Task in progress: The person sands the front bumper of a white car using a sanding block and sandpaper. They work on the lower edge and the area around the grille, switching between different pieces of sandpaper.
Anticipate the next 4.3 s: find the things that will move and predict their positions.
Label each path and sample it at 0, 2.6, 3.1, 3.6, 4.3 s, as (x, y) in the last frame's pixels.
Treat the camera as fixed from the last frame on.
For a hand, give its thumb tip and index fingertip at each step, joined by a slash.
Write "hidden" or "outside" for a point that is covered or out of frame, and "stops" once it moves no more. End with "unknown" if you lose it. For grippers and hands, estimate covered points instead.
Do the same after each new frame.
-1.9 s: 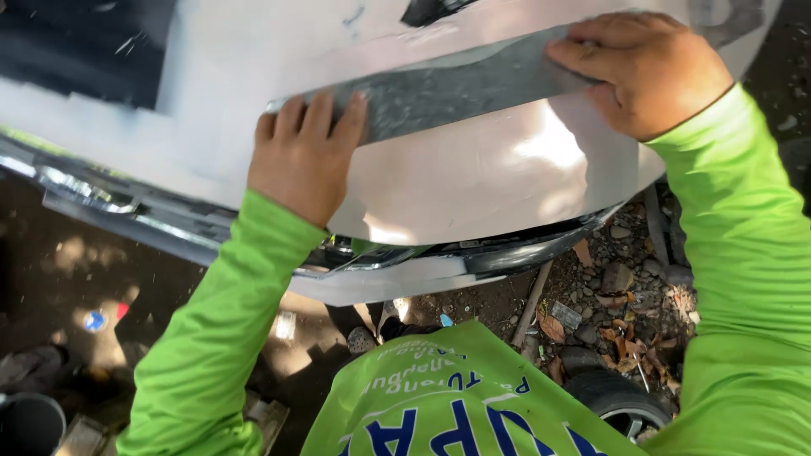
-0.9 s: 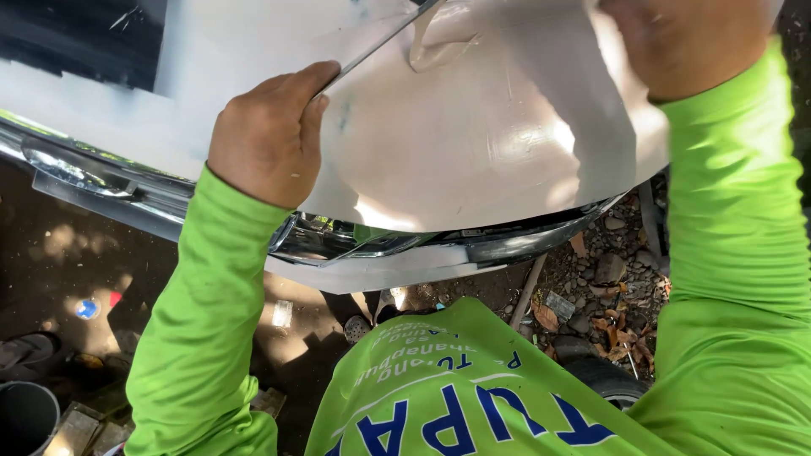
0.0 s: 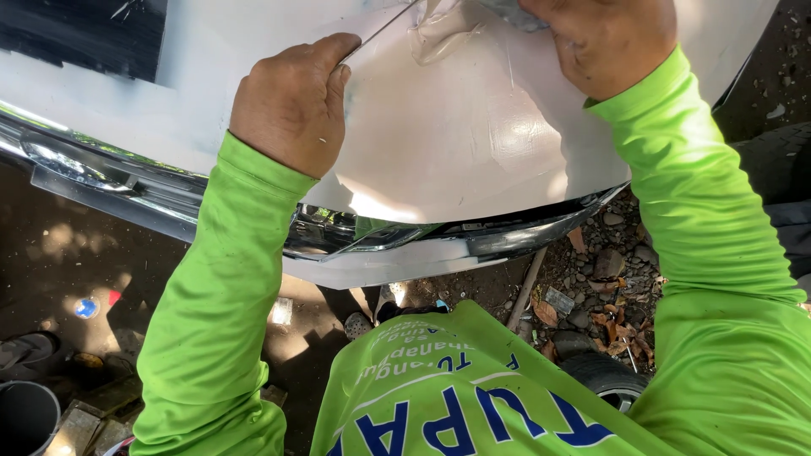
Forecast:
long metal spreader blade: (384, 25) (473, 15) (469, 20) (467, 29) (467, 65)
left hand: (344, 67)/(355, 39) (361, 63)/(379, 19) (353, 65)/(374, 17) (346, 68)/(370, 23) (359, 100)/(379, 60)
right hand: (569, 13)/(532, 1) outside (633, 3)/outside unknown

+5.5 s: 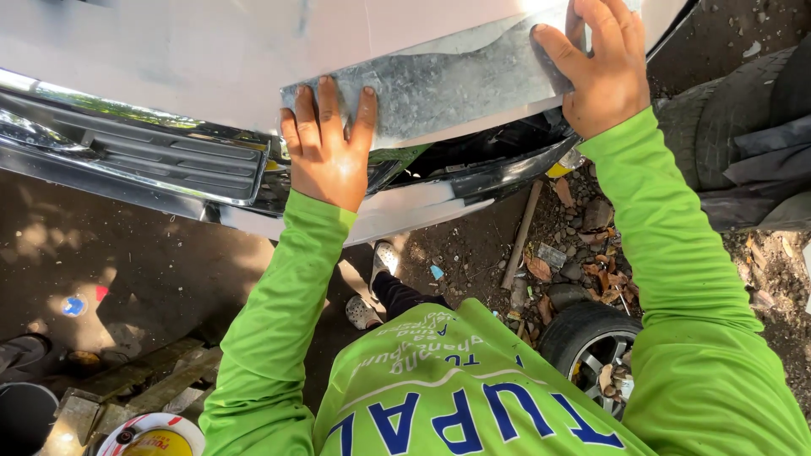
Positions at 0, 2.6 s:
long metal spreader blade: (450, 86) outside
left hand: (351, 127)/(364, 90) outside

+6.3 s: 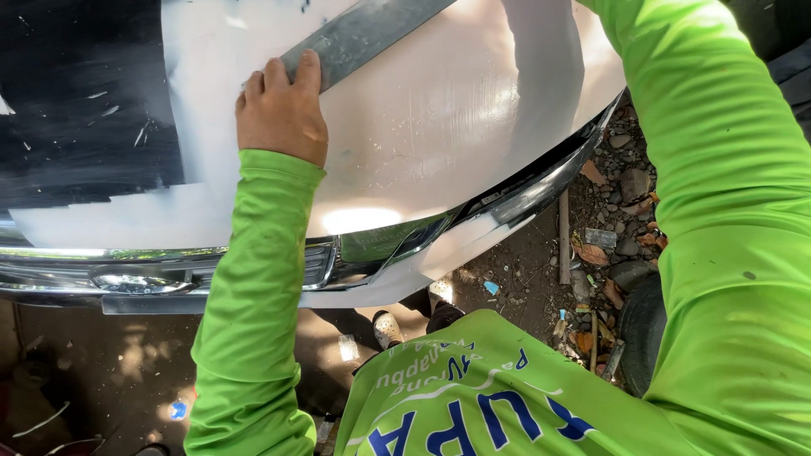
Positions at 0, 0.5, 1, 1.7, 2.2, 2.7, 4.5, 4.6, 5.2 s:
long metal spreader blade: (387, 22) (402, 39) (407, 74) (413, 102) (422, 126) (422, 158) (306, 116) (289, 156) (284, 139)
left hand: (303, 95)/(304, 54) (312, 106)/(309, 66) (315, 124)/(319, 89) (318, 146)/(327, 113) (326, 169)/(334, 138) (336, 205)/(342, 172) (351, 332)/(352, 314) (347, 344)/(347, 327) (353, 329)/(355, 314)

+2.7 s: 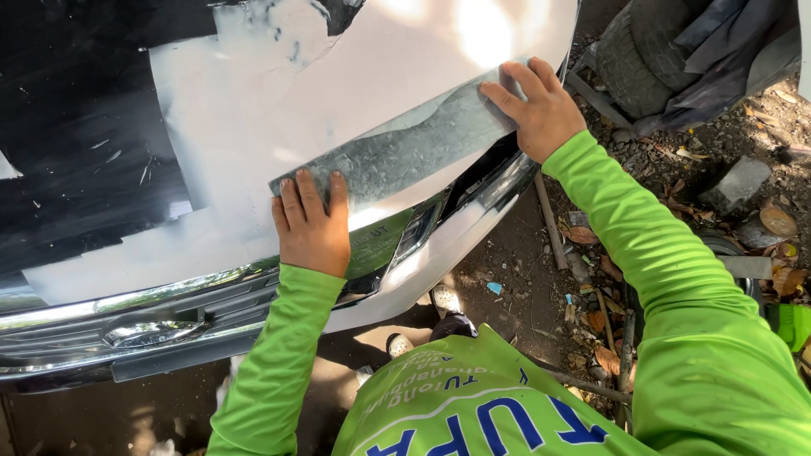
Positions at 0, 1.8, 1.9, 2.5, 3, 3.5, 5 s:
long metal spreader blade: (403, 149) (291, 130) (281, 172) (273, 157) (222, 128) (220, 196) outside
small square putty scraper: hidden hidden hidden hidden hidden outside (349, 334)
left hand: (333, 207)/(333, 175) (371, 330)/(368, 313) (369, 343)/(366, 327) (372, 327)/(371, 312) (377, 303)/(368, 282) (374, 287)/(338, 271) (300, 387)/(296, 377)

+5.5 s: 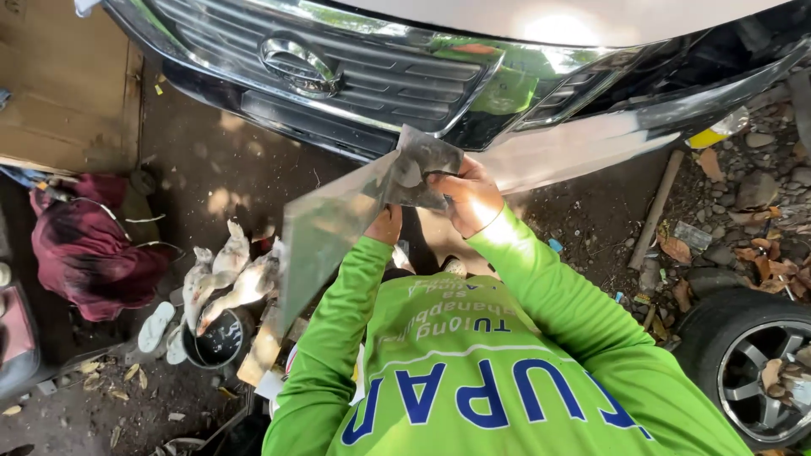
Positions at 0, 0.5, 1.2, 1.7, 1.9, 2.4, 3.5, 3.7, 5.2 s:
long metal spreader blade: (332, 228) (296, 224) (304, 209) (227, 190) (218, 169) (226, 158) (144, 52) (147, 28) outside
small square putty scraper: (422, 171) (354, 177) (315, 175) (470, 90) (598, 14) outside (514, 71) (497, 90) hidden
left hand: (393, 204)/(388, 213) (348, 199)/(342, 192) (313, 198)/(305, 169) (321, 217)/(321, 209) (311, 204)/(313, 201) (312, 203)/(316, 199) (258, 173)/(265, 170) (276, 160)/(286, 152) outside
right hand: (432, 180)/(427, 158) (367, 188)/(357, 160) (333, 188)/(323, 158) (480, 102)/(489, 45) (604, 14)/outside (509, 52)/outside (508, 119)/(508, 71) (497, 134)/(535, 69) unknown

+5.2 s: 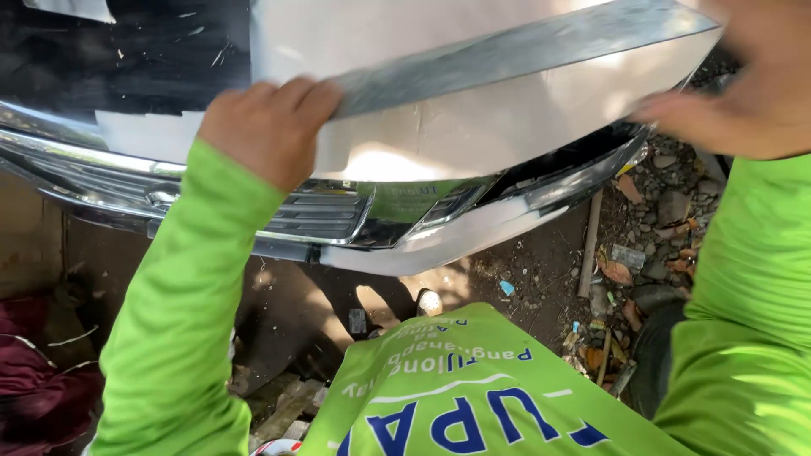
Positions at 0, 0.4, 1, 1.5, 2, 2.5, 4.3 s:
long metal spreader blade: (507, 57) (486, 56) (461, 54) (448, 86) (439, 112) (442, 159) (451, 98)

